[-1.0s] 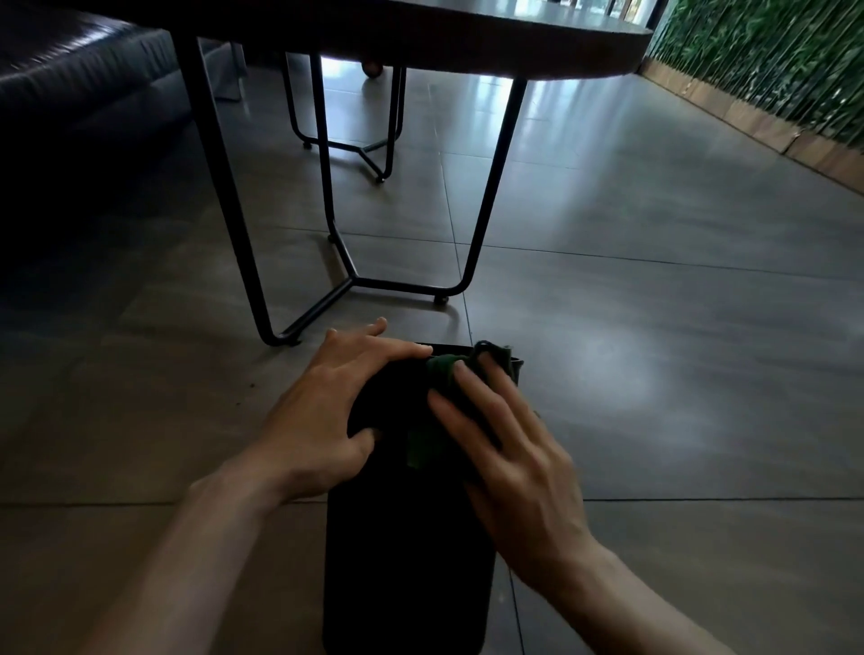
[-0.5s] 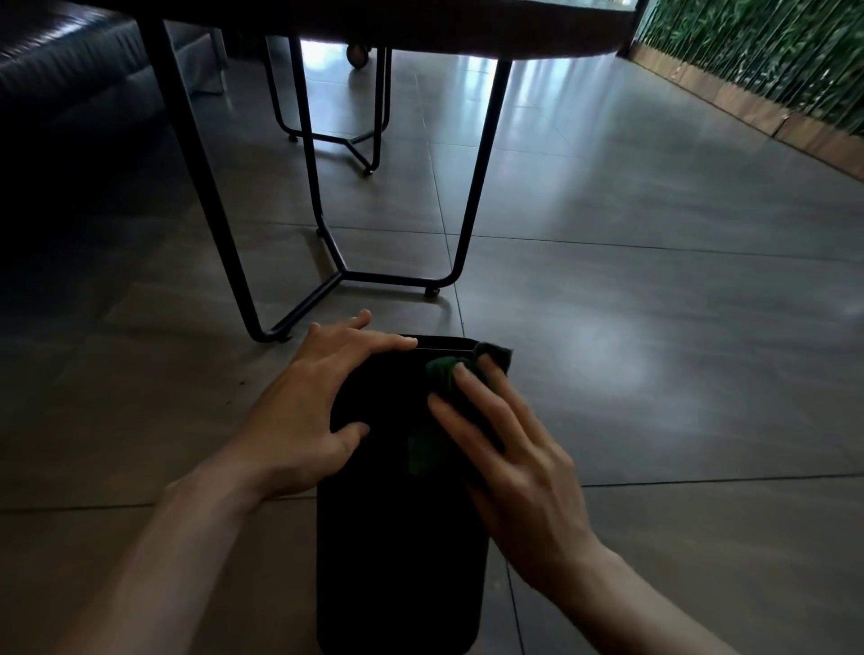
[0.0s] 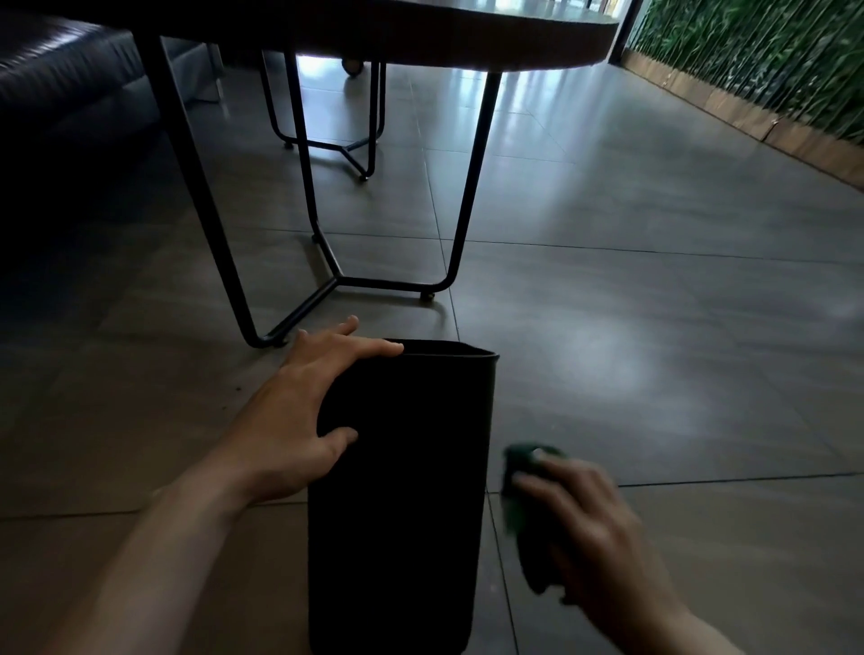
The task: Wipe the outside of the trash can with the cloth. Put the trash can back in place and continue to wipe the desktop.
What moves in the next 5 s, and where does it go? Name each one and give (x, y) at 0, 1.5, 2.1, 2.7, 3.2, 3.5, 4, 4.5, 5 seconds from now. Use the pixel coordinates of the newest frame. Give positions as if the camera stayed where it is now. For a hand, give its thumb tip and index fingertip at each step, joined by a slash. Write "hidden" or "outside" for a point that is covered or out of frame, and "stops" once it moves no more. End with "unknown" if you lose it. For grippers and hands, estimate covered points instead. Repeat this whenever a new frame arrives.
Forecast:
black trash can: (398, 497) (375, 456) (422, 449) (429, 439) (447, 389) stops
green cloth: (532, 513) (526, 466) (575, 504) (678, 419) (671, 268) (698, 259) (574, 275) (603, 128) hidden
left hand: (354, 432)/(398, 342) (244, 367)/(278, 363) (306, 377)/(335, 375) (338, 323)/(336, 317) (675, 222)/(646, 250) (707, 277)/(685, 186) (537, 292)/(570, 244) (545, 167)/(583, 109) unknown
right hand: (541, 509)/(521, 480) (505, 387)/(494, 411) (554, 426)/(540, 434) (661, 330)/(660, 365) (658, 345)/(642, 243) (698, 315)/(697, 220) (604, 261)/(579, 230) (643, 118)/(586, 83) unknown

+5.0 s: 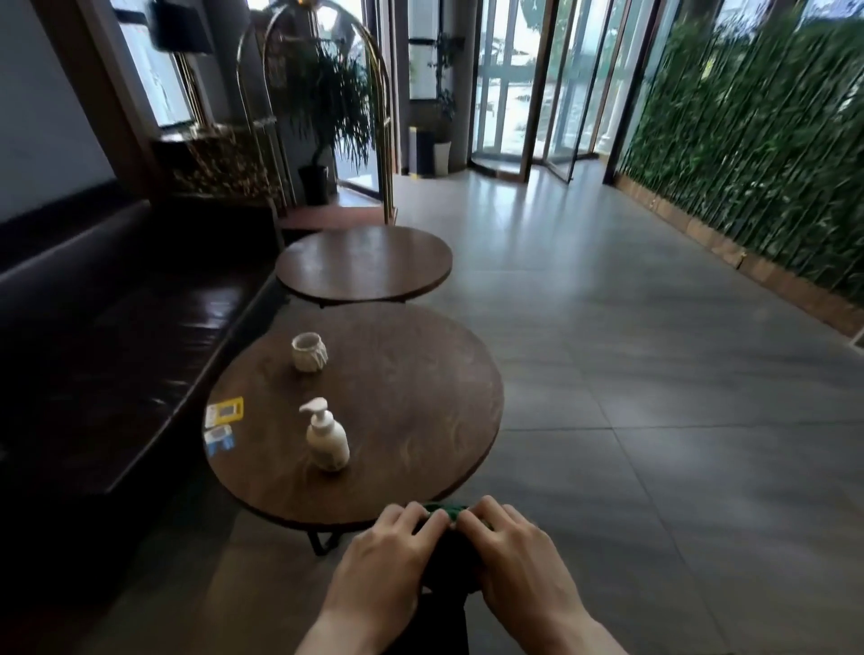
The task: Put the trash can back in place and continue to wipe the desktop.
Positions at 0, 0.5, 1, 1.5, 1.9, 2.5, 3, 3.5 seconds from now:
green cloth: (450, 551) (507, 522) (475, 454) (419, 367) (436, 356) (442, 377) (439, 387) (438, 394)
left hand: (426, 557)/(452, 506) (466, 513)/(500, 453) (450, 448)/(469, 403) (393, 356)/(416, 330) (417, 356)/(430, 334) (429, 383)/(436, 367) (440, 404)/(431, 374) (439, 410)/(429, 385)
right hand: (466, 546)/(452, 522) (535, 505)/(504, 472) (493, 433)/(470, 410) (436, 355)/(423, 341) (449, 352)/(438, 342) (454, 387)/(444, 374) (445, 401)/(439, 376) (447, 408)/(440, 388)

